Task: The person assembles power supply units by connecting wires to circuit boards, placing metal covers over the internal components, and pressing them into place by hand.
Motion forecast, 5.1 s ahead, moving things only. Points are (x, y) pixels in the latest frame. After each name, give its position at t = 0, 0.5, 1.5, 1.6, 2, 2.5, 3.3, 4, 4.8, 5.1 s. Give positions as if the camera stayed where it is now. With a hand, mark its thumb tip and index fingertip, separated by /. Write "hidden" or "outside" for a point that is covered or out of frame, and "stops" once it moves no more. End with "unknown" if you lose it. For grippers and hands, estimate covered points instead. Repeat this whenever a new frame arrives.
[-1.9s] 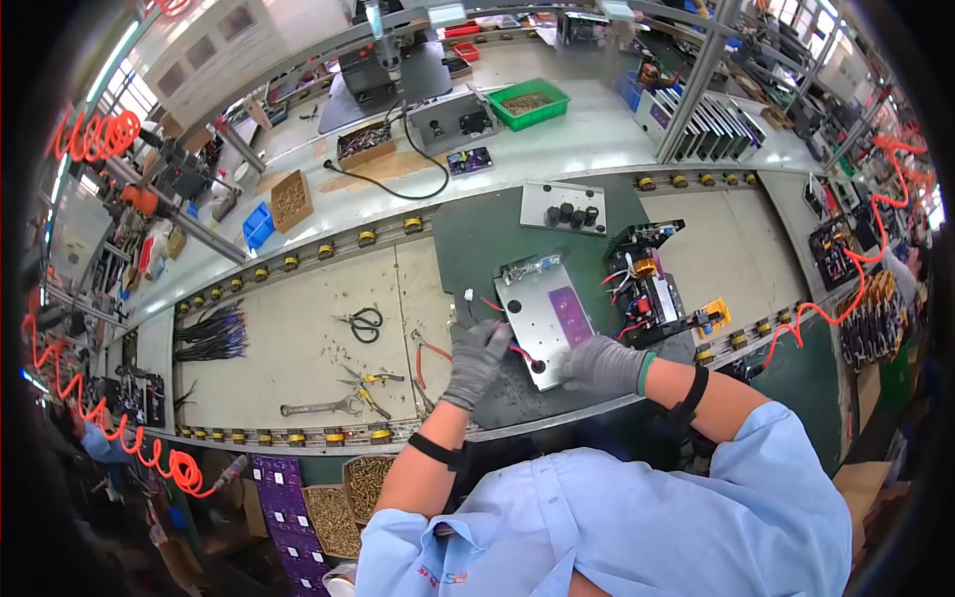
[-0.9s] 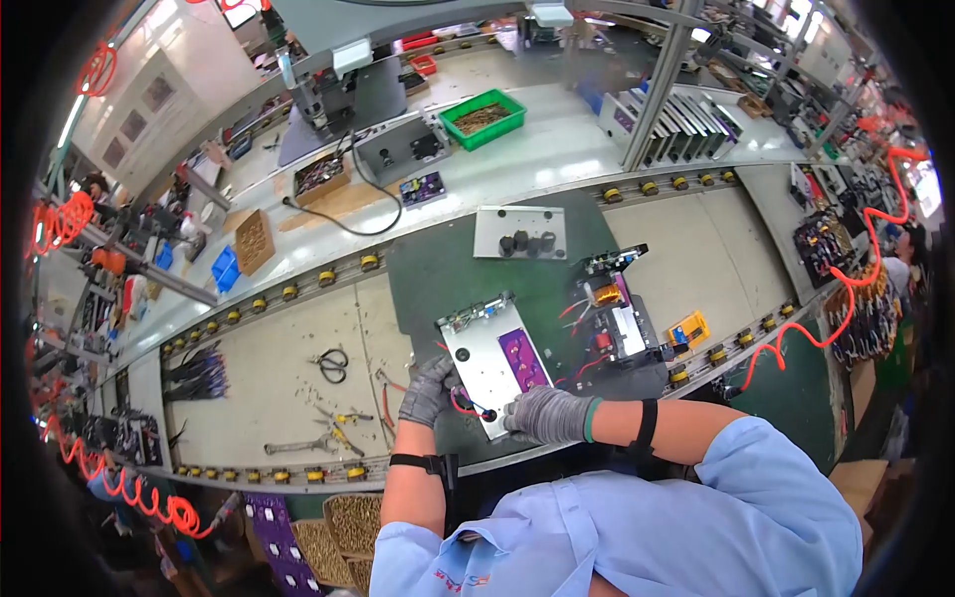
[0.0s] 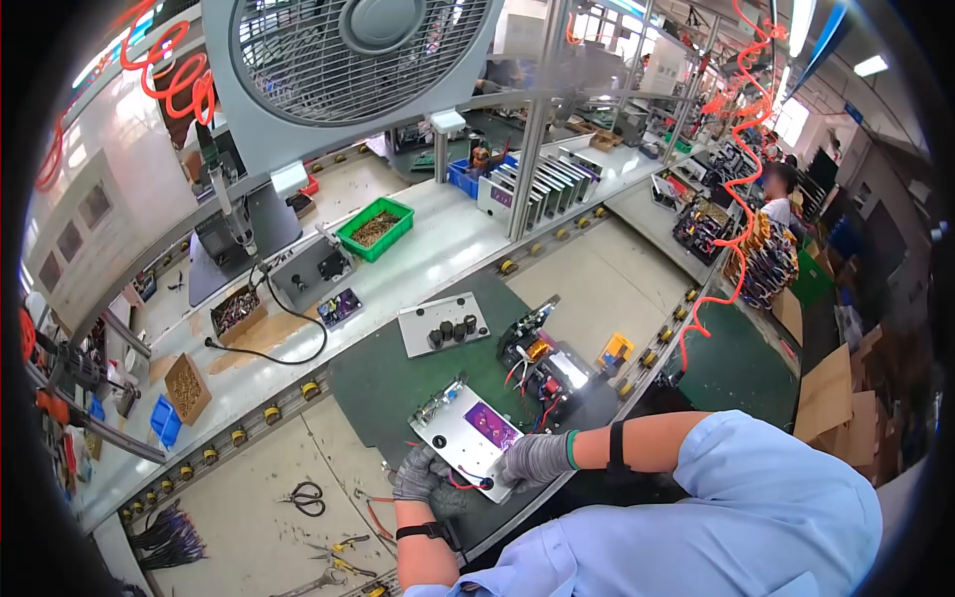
left hand: (434, 445)/(440, 441) (447, 453)/(442, 448) (416, 443)/(417, 457) (402, 452)/(411, 464) (461, 431)/(443, 433) (392, 469)/(409, 480) (401, 457)/(405, 456) (430, 451)/(433, 446) (440, 451)/(439, 438) (444, 448)/(440, 440)

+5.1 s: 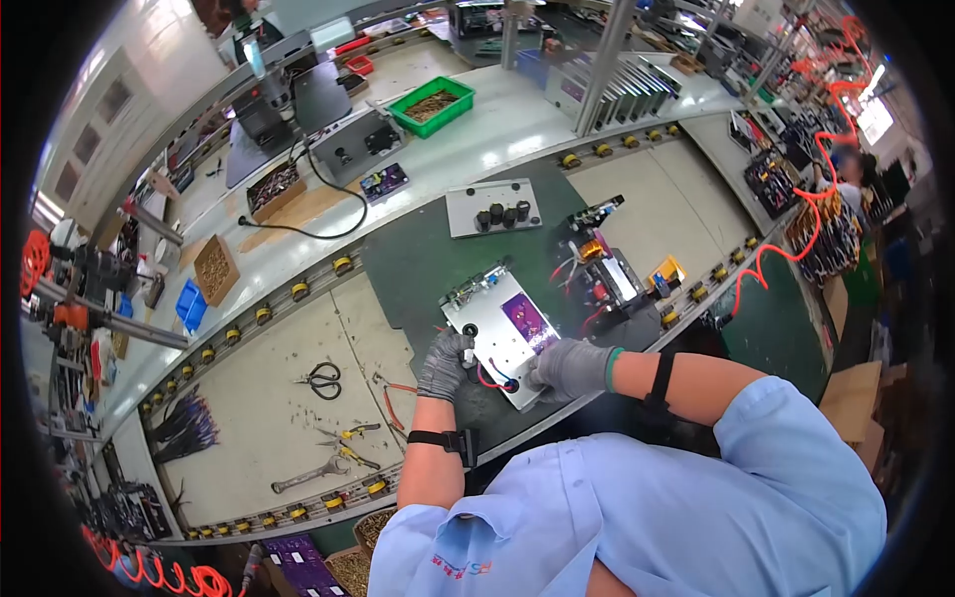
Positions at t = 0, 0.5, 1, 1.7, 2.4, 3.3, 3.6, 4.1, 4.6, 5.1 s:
left hand: (474, 340)/(471, 330) (468, 341)/(460, 340) (470, 339)/(466, 332) (473, 339)/(471, 331) (472, 336)/(470, 326) (416, 346)/(428, 345) (454, 362)/(449, 352) (452, 357)/(454, 363) (426, 343)/(442, 353) (412, 321)/(443, 327)
right hand: (547, 398)/(545, 386) (548, 397)/(544, 387) (548, 397)/(544, 388) (546, 395)/(544, 384) (544, 396)/(544, 385) (462, 327)/(483, 333) (464, 328)/(486, 330) (470, 318)/(483, 319) (466, 315)/(479, 304) (447, 353)/(441, 338)

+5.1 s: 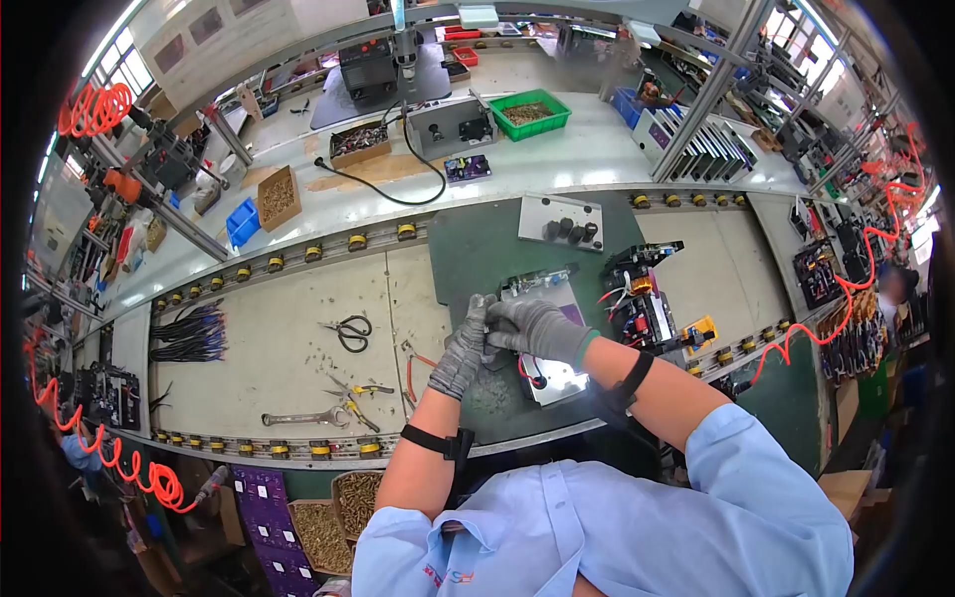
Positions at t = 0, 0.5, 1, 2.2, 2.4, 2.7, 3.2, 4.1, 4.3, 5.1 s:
silver metal cover with purple label: (551, 346) (551, 346) (551, 346) (551, 346) (551, 346) (551, 346) (551, 346) (535, 343) (532, 339) (654, 326)
black power supply chassis with circuit boards: (640, 301) (640, 301) (640, 301) (640, 301) (640, 301) (640, 301) (640, 301) (640, 301) (640, 301) (664, 295)
red and blue wires: (524, 370) (524, 370) (524, 370) (524, 370) (524, 370) hidden hidden hidden (501, 380) (509, 371)
left hand: (471, 294)/(495, 310) (495, 324)/(494, 320) (506, 322)/(502, 319) (519, 315)/(505, 318) (520, 322)/(507, 321) (532, 343)/(526, 325) (561, 363)/(553, 335) (503, 342)/(505, 326) (475, 327)/(482, 337) (570, 283)/(545, 267)
right hand: (496, 332)/(493, 317) (518, 323)/(531, 310) (531, 349)/(540, 344) (539, 354)/(541, 338) (544, 345)/(543, 328) (545, 328)/(537, 321) (560, 340)/(558, 340) (567, 399)/(557, 401) (562, 398)/(555, 399) (681, 361)/(672, 345)

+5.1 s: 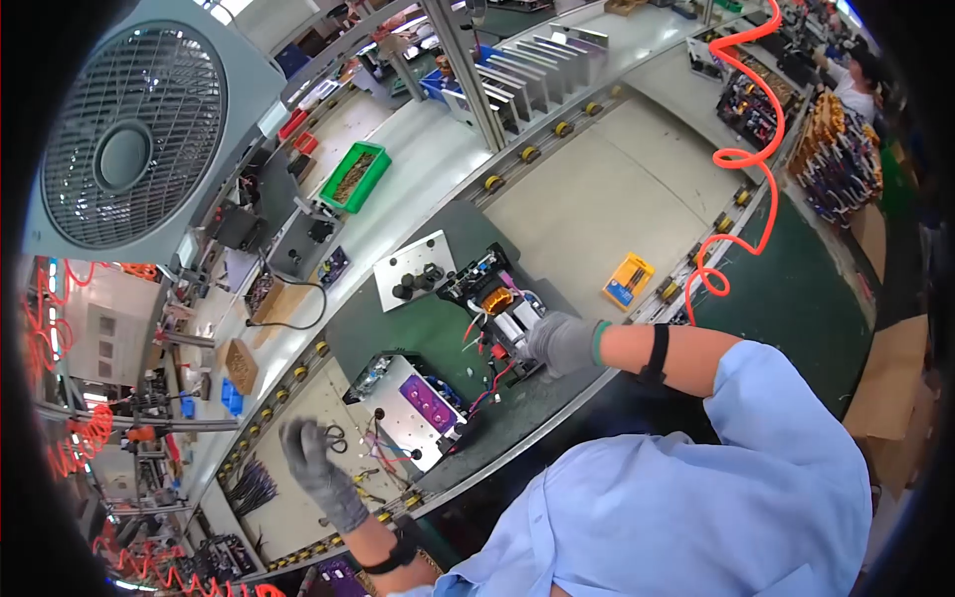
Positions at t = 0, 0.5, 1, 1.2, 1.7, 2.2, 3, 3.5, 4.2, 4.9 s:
silver metal cover with purple label: (415, 270) (420, 262) (391, 248) (409, 235) (536, 243) (504, 310) (466, 322) (483, 311) (486, 312) (512, 310)
black power supply chassis with circuit boards: (501, 310) (514, 321) (517, 315) (533, 300) stops
left hand: (312, 427)/(304, 417) (425, 279)/(408, 269) (380, 249)/(367, 241) (398, 234)/(376, 221) (333, 308)/(370, 310) (484, 337)/(477, 319) (466, 327)/(458, 325) (470, 315)/(469, 313) (476, 318)/(468, 316) (503, 341)/(500, 339)
right hand: (547, 375)/(534, 359) (550, 371)/(531, 359) (548, 386)/(529, 358) (485, 301)/(470, 233) (583, 285)/(575, 233) (605, 339)/(554, 304) (574, 289)/(566, 295) (567, 324)/(554, 321) (580, 322)/(556, 327) (585, 315)/(605, 308)

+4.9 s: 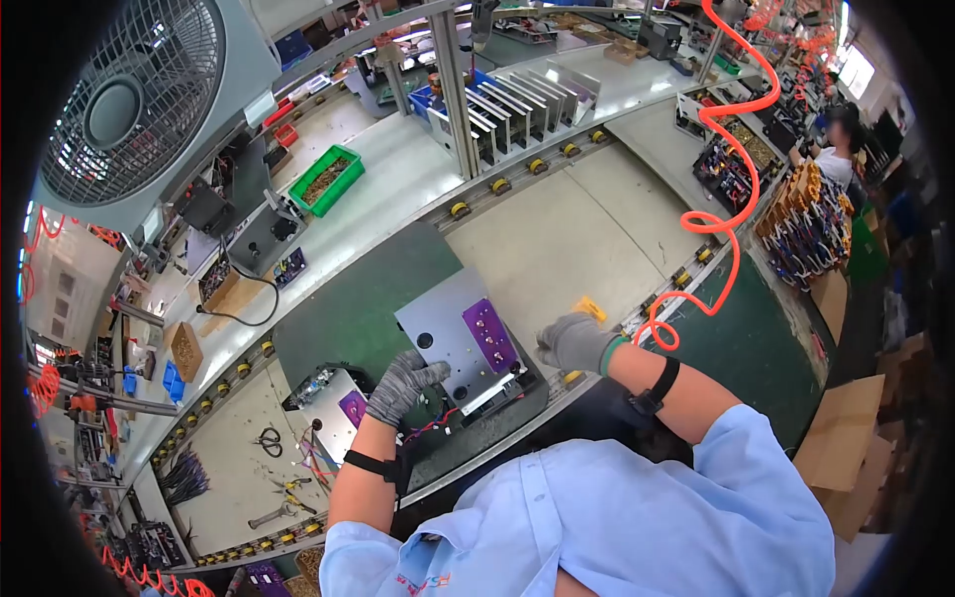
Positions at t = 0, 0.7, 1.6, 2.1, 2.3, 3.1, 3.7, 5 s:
silver metal cover with purple label: (461, 340) (461, 347) (463, 353) (474, 364) (479, 361) (464, 356) stops
black power supply chassis with circuit boards: (492, 396) (492, 396) (459, 338) (443, 309) (446, 312) (436, 312) stops
left hand: (449, 370)/(445, 367) (447, 379)/(443, 382) (405, 301)/(398, 293) (438, 282)/(430, 288) (440, 289)/(436, 298) (406, 355)/(395, 329) (443, 408)/(452, 410) (438, 423)/(454, 424)
right hand: (533, 354)/(553, 350) (568, 383)/(576, 367) (459, 284)/(461, 292) (455, 317)/(465, 309) (458, 315)/(467, 310) (489, 422)/(479, 409) (468, 418)/(469, 403) (400, 376)/(399, 366)

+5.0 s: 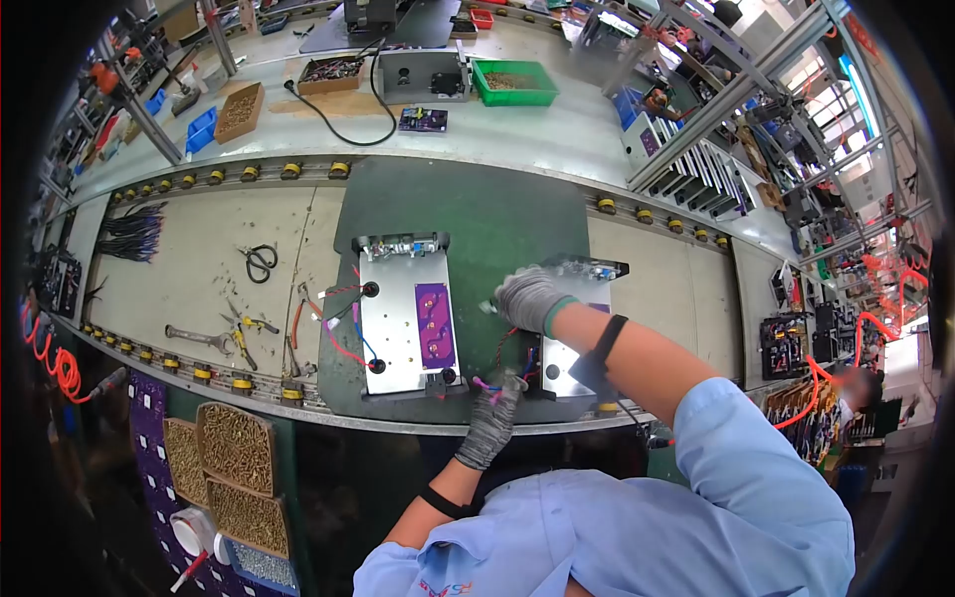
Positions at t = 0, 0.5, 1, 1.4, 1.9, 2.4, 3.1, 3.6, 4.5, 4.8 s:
red and blue wires: (498, 387) (509, 357) (549, 361) (539, 345) (538, 369) (538, 364) (548, 370) (559, 369) (578, 375) (578, 375)
left hand: (515, 377)/(522, 386) (523, 366)/(525, 374) (504, 432)/(492, 419) (545, 360)/(543, 352) (528, 381)/(526, 373) (539, 382)/(535, 375) (548, 382)/(548, 374) (542, 352)/(521, 365) (568, 324)/(560, 326) (555, 315)/(555, 311)
right hand: (504, 306)/(506, 296) (511, 373)/(514, 347) (548, 342)/(546, 335) (560, 355)/(555, 347) (554, 367)/(554, 354) (571, 385)/(571, 359) (567, 390)/(566, 360) (571, 373)/(582, 366) (566, 312)/(565, 300) (569, 310)/(573, 303)

